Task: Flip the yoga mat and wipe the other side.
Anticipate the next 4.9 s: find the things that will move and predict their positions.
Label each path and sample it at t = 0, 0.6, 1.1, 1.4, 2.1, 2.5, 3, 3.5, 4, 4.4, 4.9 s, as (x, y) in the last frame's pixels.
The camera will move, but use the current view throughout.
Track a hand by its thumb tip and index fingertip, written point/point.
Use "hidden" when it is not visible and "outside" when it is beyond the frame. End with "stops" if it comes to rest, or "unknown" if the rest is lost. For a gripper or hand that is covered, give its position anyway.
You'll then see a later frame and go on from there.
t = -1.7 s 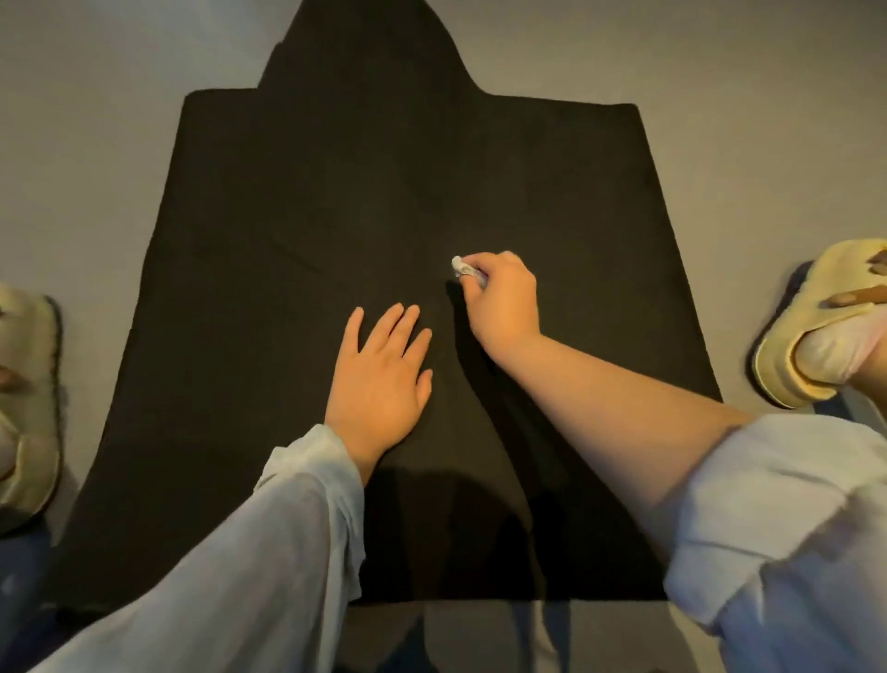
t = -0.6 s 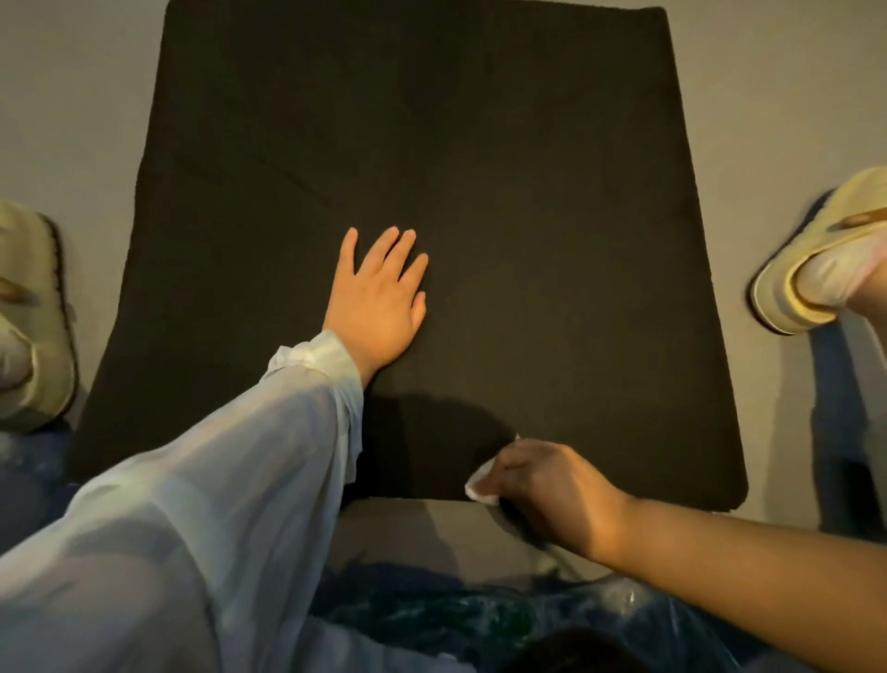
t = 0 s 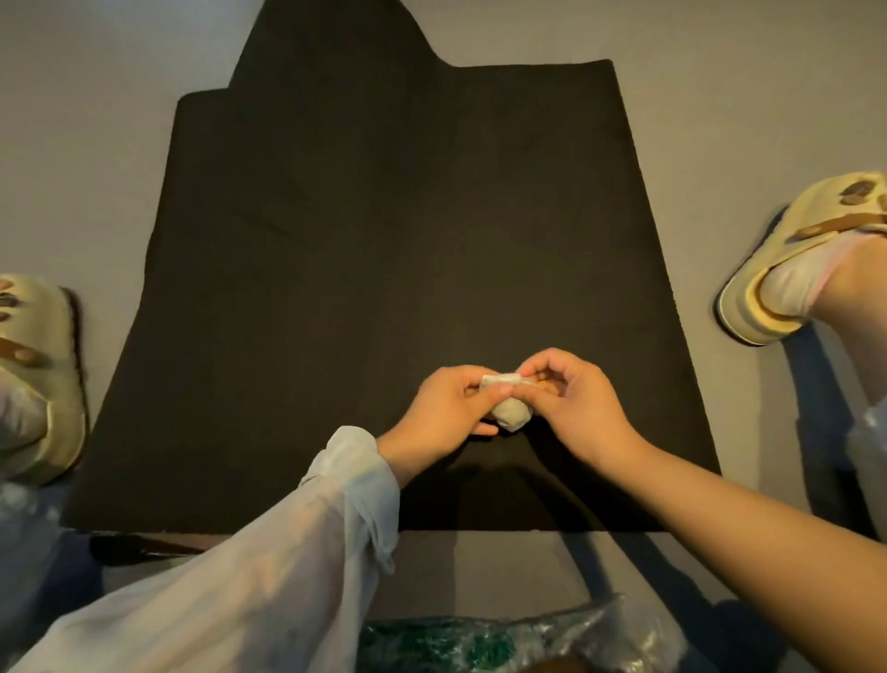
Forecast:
white wet wipe: (509, 401) (488, 230) (482, 222) (487, 266) (526, 383) (512, 178) (508, 231) (535, 376) (511, 327) (502, 185) (509, 228)
left hand: (508, 387)/(519, 387) (462, 246)/(478, 221) (466, 222)/(476, 204) (474, 277)/(488, 268) (508, 371)/(524, 369) (497, 167)/(495, 144) (524, 246)/(529, 262) (526, 381)/(545, 376) (492, 331)/(497, 324) (482, 194)/(489, 192) (486, 231)/(504, 219)
right hand: (506, 386)/(514, 381) (588, 372)/(589, 335) (586, 366)/(588, 328) (588, 371)/(586, 332) (591, 372)/(585, 336) (589, 372)/(584, 336) (591, 376)/(585, 338) (591, 372)/(584, 336) (592, 371)/(585, 332) (590, 379)/(585, 341) (591, 378)/(586, 340)

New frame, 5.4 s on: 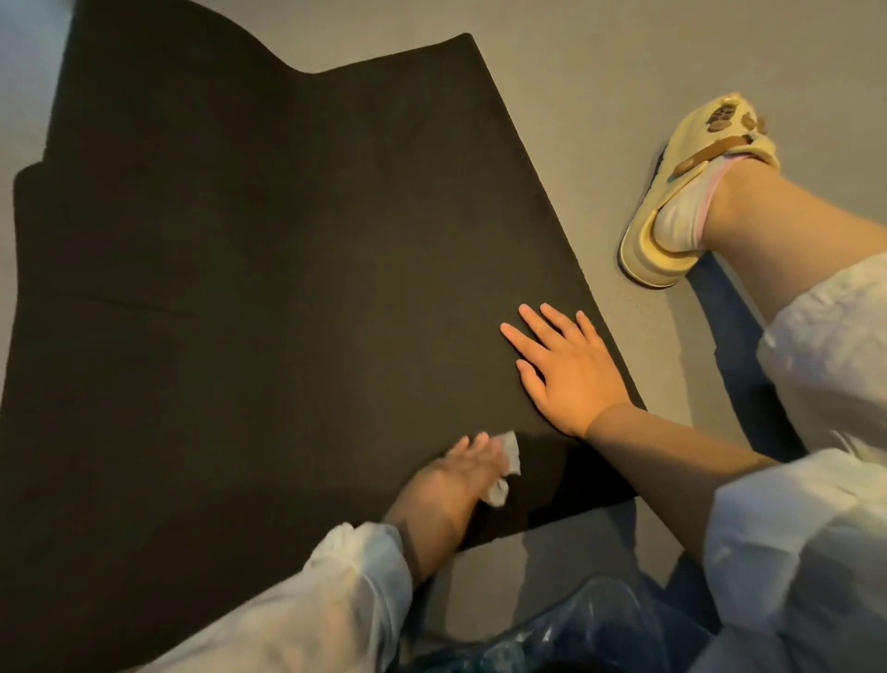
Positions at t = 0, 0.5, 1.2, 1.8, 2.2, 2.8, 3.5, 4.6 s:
white wet wipe: (502, 466) (467, 355) (414, 197) (534, 439) (559, 464) (442, 180) (557, 402) (500, 189)
left hand: (509, 488)/(500, 443) (449, 356)/(484, 345) (405, 203)/(405, 214) (503, 462)/(527, 442) (539, 464)/(552, 448) (424, 196)/(422, 177) (538, 411)/(561, 383) (460, 381)/(456, 344)
right hand: (518, 360)/(504, 322) (574, 361)/(560, 319) (588, 356)/(568, 324) (590, 359)/(566, 324) (600, 350)/(592, 314) (600, 352)/(594, 316) (593, 349)/(592, 312) (518, 188)/(503, 173)

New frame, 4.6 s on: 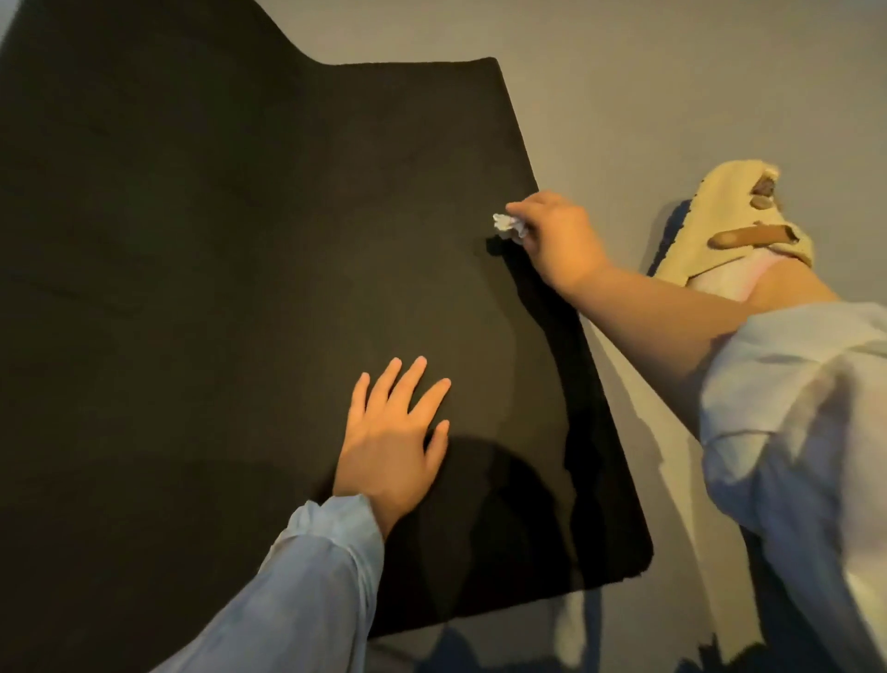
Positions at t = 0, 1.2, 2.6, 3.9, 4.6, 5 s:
white wet wipe: (509, 225) (484, 370) (523, 227) (536, 245) (568, 390) (582, 538)
right hand: (528, 228)/(513, 208) (507, 367)/(482, 357) (548, 228)/(525, 216) (554, 239)/(535, 231) (583, 384)/(558, 376) (599, 546)/(581, 527)

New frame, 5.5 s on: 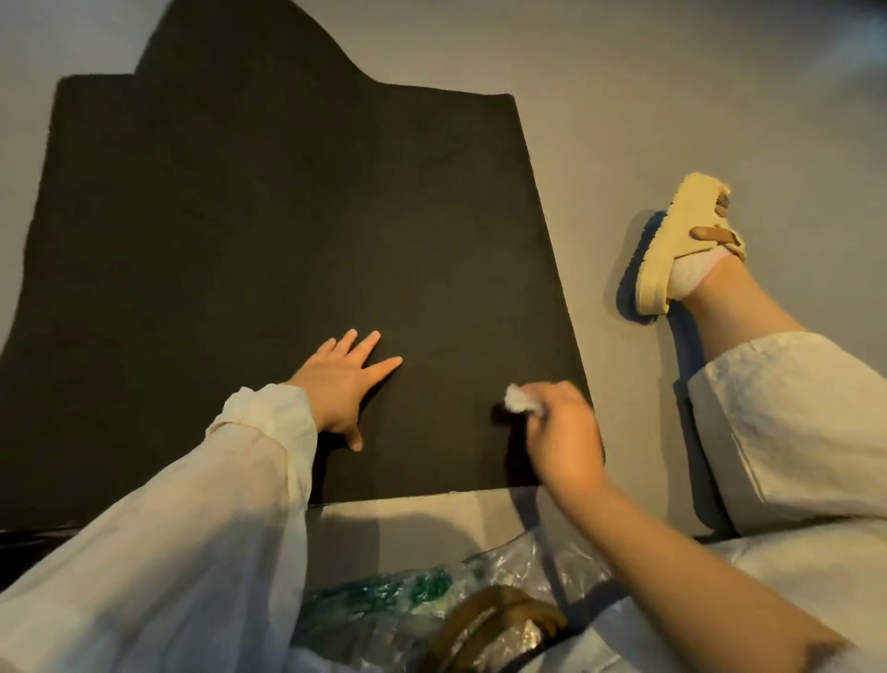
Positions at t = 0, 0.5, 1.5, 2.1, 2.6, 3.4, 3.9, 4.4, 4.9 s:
white wet wipe: (521, 400) (439, 470) (397, 442) (548, 220) (430, 252) (362, 254) (435, 199) (306, 234) (341, 185)
left hand: (361, 444)/(399, 350) (357, 440)/(378, 353) (375, 385)/(386, 337) (398, 393)/(402, 314) (397, 395)/(402, 317) (396, 395)/(403, 317) (397, 399)/(405, 319) (396, 398)/(404, 322) (276, 323)/(283, 286)
right hand: (533, 408)/(517, 392) (449, 477)/(439, 457) (419, 447)/(400, 438) (559, 222)/(556, 231) (446, 254)/(434, 248) (375, 255)/(364, 246) (449, 199)/(453, 192) (311, 234)/(300, 233) (348, 186)/(342, 181)

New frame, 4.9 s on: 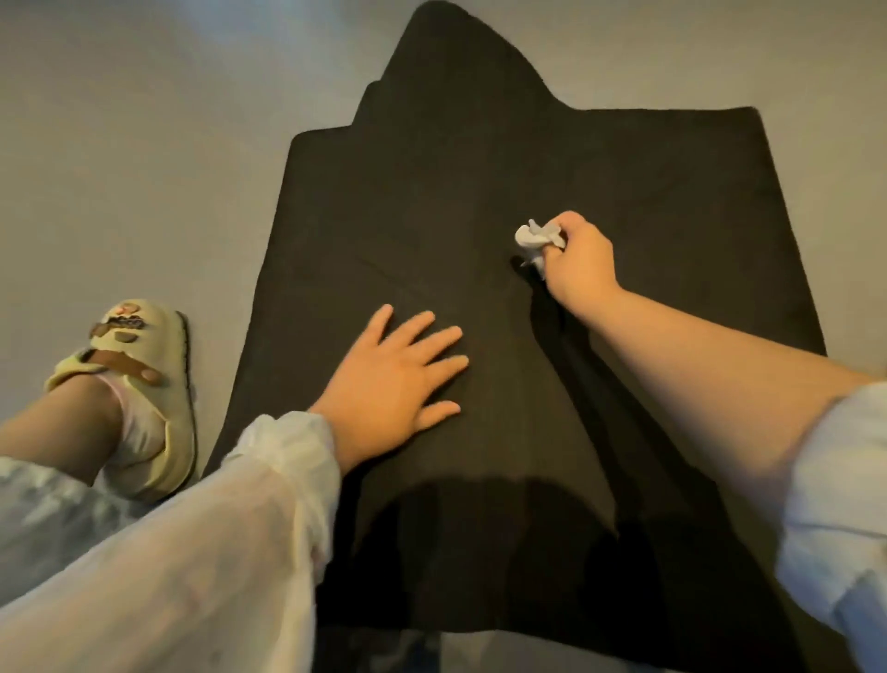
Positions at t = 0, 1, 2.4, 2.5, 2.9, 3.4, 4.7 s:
white wet wipe: (538, 240) (516, 299) outside (549, 657) (574, 518) (506, 520) (328, 542)
left hand: (458, 401)/(466, 355) (398, 386)/(417, 356) (389, 387)/(414, 345) (388, 388)/(413, 346) (391, 387)/(415, 345) (389, 389)/(414, 346) (262, 464)/(259, 399)
right hand: (545, 241)/(539, 235) (537, 301)/(524, 296) outside (565, 665)/(550, 662) (596, 552)/(578, 535) (512, 520)/(500, 524) (350, 554)/(328, 547)

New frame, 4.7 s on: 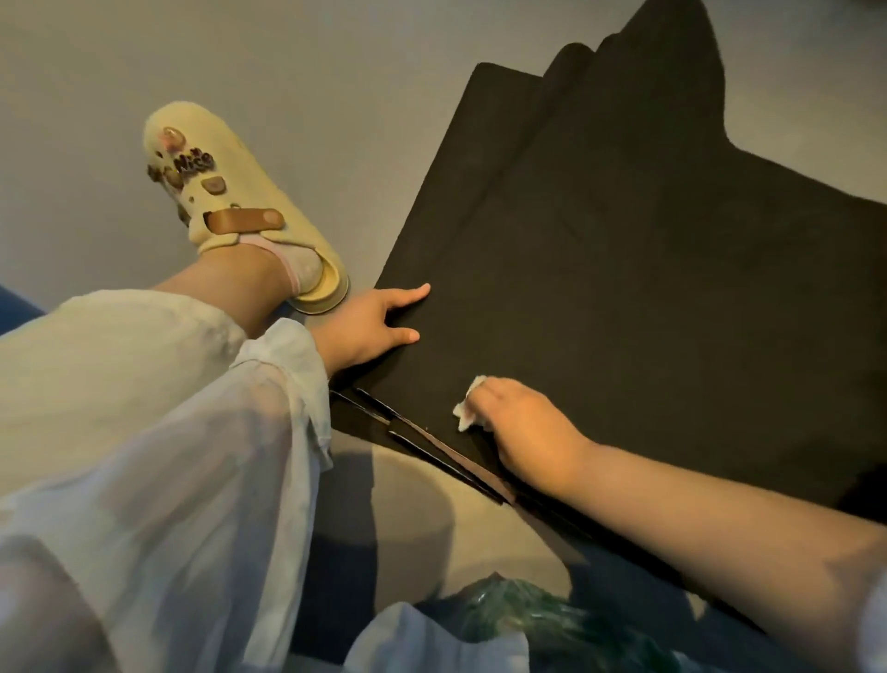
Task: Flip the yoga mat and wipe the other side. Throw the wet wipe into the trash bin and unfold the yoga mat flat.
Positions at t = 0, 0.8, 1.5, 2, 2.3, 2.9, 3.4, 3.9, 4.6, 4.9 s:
white wet wipe: (470, 407) (469, 473) (514, 190) (455, 403) (428, 289) outside hidden hidden hidden hidden
left hand: (416, 328)/(427, 275) (427, 355)/(428, 279) (430, 360)/(434, 287) (433, 358)/(428, 282) (411, 262)/(427, 253) outside outside (415, 373)/(474, 271) (434, 423)/(468, 366) (472, 467)/(494, 376)
right hand: (489, 421)/(466, 410) (483, 470)/(465, 471) (532, 190)/(528, 187) (468, 394)/(444, 396) (425, 269)/(412, 275) outside outside (501, 313)/(487, 286) (488, 467)/(478, 396) (525, 440)/(490, 403)

